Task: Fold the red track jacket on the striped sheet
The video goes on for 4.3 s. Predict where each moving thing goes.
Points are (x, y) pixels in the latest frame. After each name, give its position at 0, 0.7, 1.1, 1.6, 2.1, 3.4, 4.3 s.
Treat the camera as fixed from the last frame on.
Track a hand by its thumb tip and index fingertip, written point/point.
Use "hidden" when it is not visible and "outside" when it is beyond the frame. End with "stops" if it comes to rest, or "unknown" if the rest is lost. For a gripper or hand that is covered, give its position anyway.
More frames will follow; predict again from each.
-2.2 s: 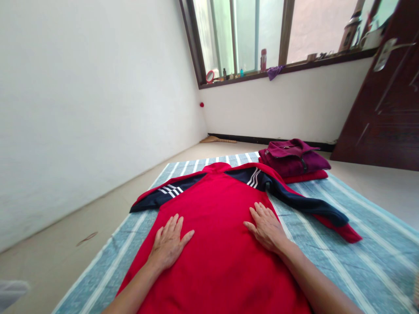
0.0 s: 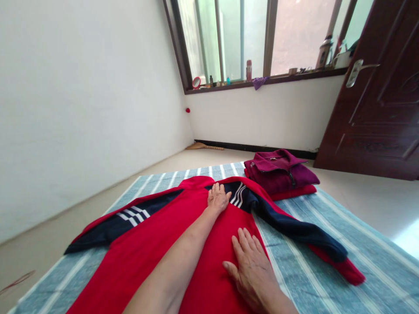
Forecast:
left hand: (230, 193)/(223, 187) (235, 193)/(231, 185) (237, 192)/(231, 186) (238, 193)/(232, 186) (237, 190)/(233, 187) stops

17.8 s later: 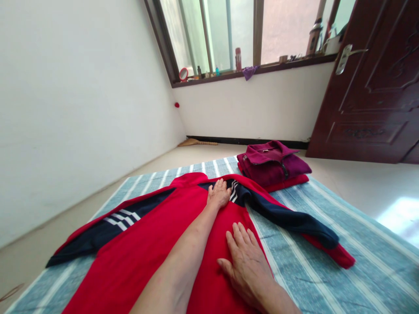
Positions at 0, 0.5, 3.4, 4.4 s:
red track jacket with navy sleeves: (177, 237) (177, 239) (120, 302) outside
right hand: (219, 260)/(225, 233) (286, 218)/(292, 211) outside outside

